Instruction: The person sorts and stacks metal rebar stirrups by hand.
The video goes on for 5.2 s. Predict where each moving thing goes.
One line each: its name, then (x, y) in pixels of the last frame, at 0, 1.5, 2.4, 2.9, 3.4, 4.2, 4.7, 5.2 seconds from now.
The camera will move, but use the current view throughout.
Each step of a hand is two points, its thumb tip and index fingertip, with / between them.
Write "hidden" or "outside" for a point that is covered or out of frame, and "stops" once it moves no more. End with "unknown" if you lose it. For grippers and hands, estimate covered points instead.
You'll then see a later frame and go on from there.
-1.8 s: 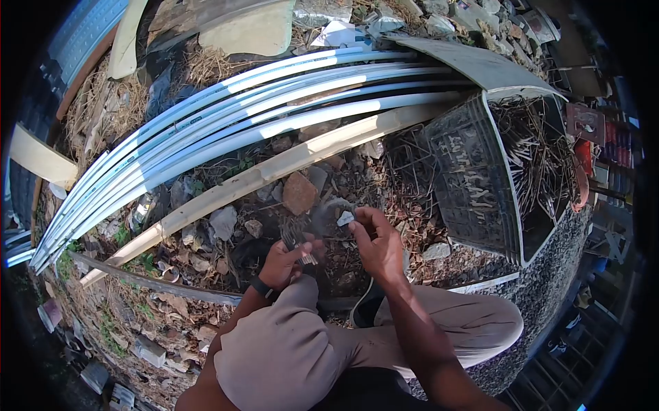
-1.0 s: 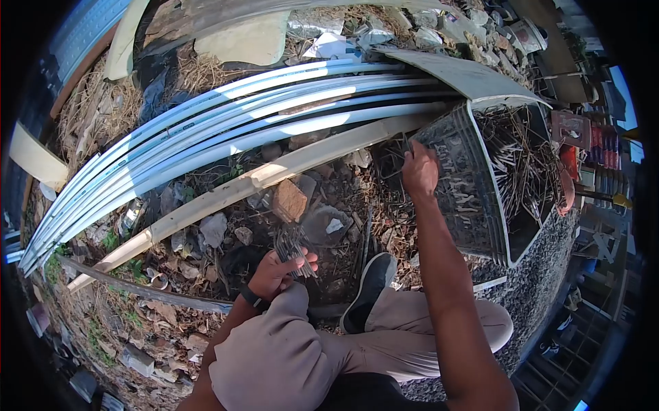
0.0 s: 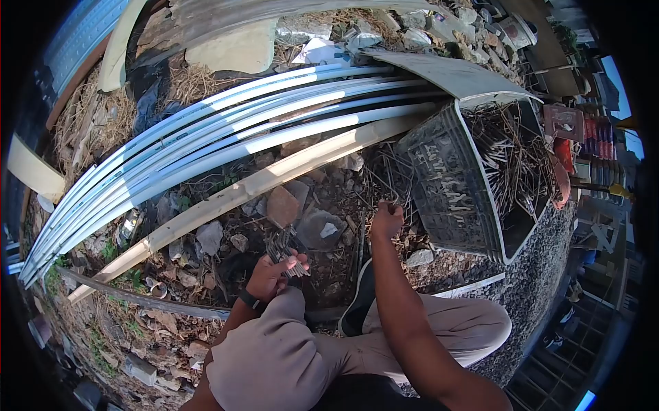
metal rebar stirrup: (391, 195) (308, 245) (307, 242) (307, 242) (310, 239) (317, 241) (306, 239) (309, 237)
left hand: (291, 259)/(295, 255) (297, 268)/(300, 260) (301, 270)/(299, 267) (299, 272)/(301, 267) (296, 268)/(303, 253) (293, 258)/(296, 252) (295, 263)/(297, 257) (291, 264)/(292, 261)
right hand: (383, 199)/(387, 205) (311, 266)/(316, 260) (310, 261)/(316, 252) (311, 260)/(313, 251) (322, 250)/(325, 248) (337, 255)/(343, 250) (324, 240)/(330, 234) (334, 253)/(339, 240)

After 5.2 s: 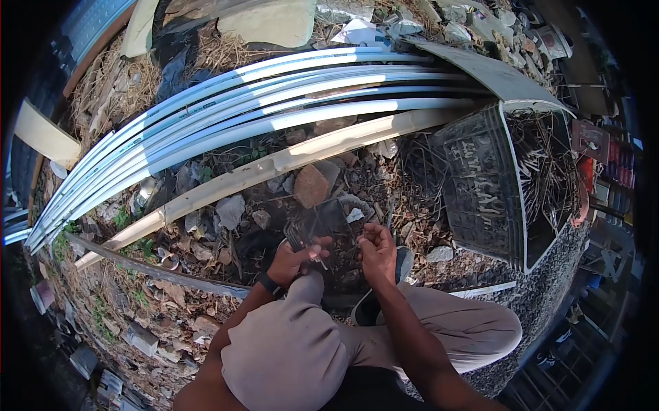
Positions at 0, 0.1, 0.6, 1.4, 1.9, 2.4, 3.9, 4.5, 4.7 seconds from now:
small white scrap: (354, 215) (354, 215) (354, 215) (377, 216) (384, 215) stops
metal rebar stirrup: (338, 221) (338, 222) (361, 240) (368, 222) (387, 229) (346, 229) (332, 224) hidden hidden
right hand: (362, 240)/(367, 227) (364, 245)/(369, 233) (383, 242)/(383, 243) (373, 239)/(374, 238) (393, 242)/(386, 250) (369, 226)/(354, 228) (336, 240)/(339, 231) (328, 250)/(332, 244) (330, 249)/(333, 244)

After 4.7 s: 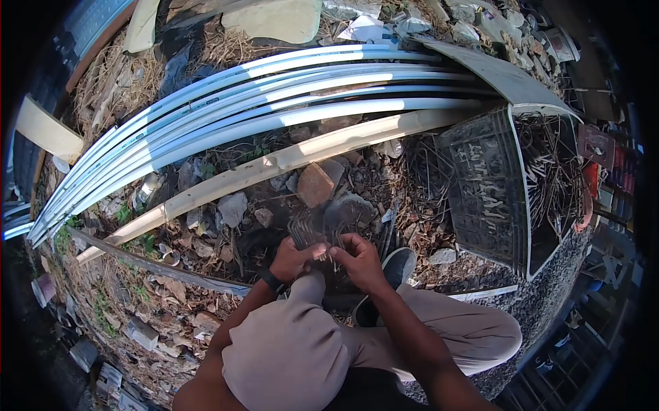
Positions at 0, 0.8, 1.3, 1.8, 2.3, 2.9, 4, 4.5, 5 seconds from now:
left hand: (322, 246)/(323, 240) (320, 246)/(323, 246) (310, 246)/(314, 242) (274, 230)/(286, 228) (268, 233)/(282, 228) (292, 247)/(303, 241) (315, 249)/(315, 250) (277, 233)/(291, 233) (258, 217)/(272, 210)
right hand: (332, 250)/(336, 245) (331, 245)/(333, 238) (339, 247)/(343, 244) (324, 282)/(322, 262) (335, 265)/(341, 251) (343, 245)/(344, 239) (353, 240)/(348, 240) (337, 266)/(336, 250) (310, 285)/(314, 266)

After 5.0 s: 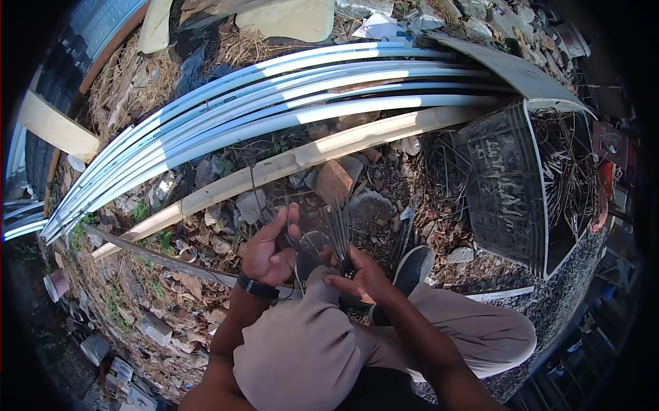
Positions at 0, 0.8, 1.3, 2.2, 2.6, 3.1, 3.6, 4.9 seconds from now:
bundle of metal rebar stirrups: (324, 236) (325, 233) (321, 227) (350, 230) (350, 230) (349, 231) (345, 236) (331, 227)
metal rebar stirrup: hidden hidden hidden hidden hidden hidden (408, 197) (352, 220)
left hand: (277, 212)/(291, 205) (265, 220)/(279, 210) (272, 229)/(287, 229) (349, 244)/(351, 248) (346, 242)/(350, 241) (358, 245)/(355, 248) (354, 248)/(360, 233) (338, 248)/(344, 230)
right hand: (328, 281)/(332, 262) (335, 276)/(338, 257) (346, 263)/(352, 252) (355, 251)/(352, 239) (357, 251)/(357, 239) (367, 248)/(371, 234) (418, 196)/(425, 188) (363, 229)/(372, 210)

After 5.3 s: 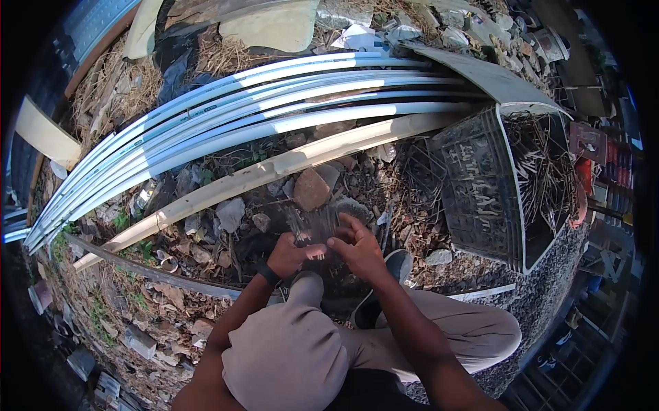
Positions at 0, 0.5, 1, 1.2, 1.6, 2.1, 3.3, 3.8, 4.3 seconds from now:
metal rebar stirrup: hidden hidden hidden hidden hidden hidden (420, 193) (335, 224) hidden
right hand: (331, 242)/(342, 216) (330, 242)/(341, 218) (327, 243)/(336, 217) (328, 237)/(333, 214) (330, 236)/(334, 222) (312, 246)/(342, 208) (436, 199)/(436, 198) (339, 249)/(341, 239) (390, 159)/(401, 150)

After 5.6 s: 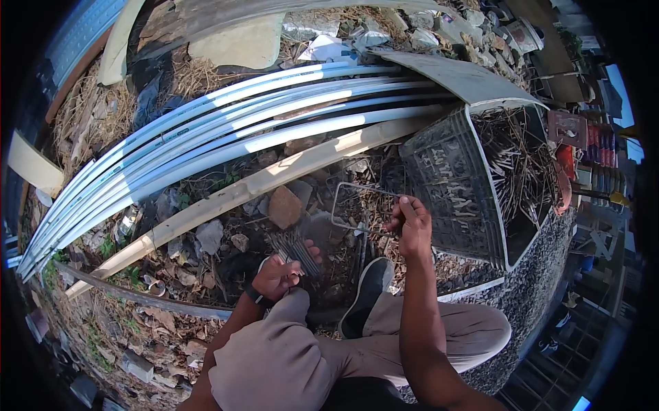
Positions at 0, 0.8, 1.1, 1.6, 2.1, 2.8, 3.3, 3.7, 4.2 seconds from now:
metal rebar stirrup: (366, 209) (316, 238) (314, 245) (336, 245) (319, 251) hidden hidden hidden hidden
metal rebar stirrup: hidden (344, 185) (344, 185) (344, 185) (344, 185) (345, 185) (315, 250) hidden hidden
left hand: (296, 264)/(307, 244) (301, 263)/(302, 263) (306, 278)/(314, 263) (293, 262)/(305, 245) (301, 267)/(308, 263) (299, 271)/(306, 247) (300, 267)/(303, 264) (303, 269)/(313, 253) (301, 269)/(311, 246)
right hand: (404, 196)/(398, 200) (325, 232)/(323, 243) (320, 238)/(322, 244) (335, 269)/(328, 261) (327, 268)/(327, 264) (343, 185)/(347, 183) (320, 263)/(322, 249) (358, 191)/(363, 185) (368, 187)/(371, 183)

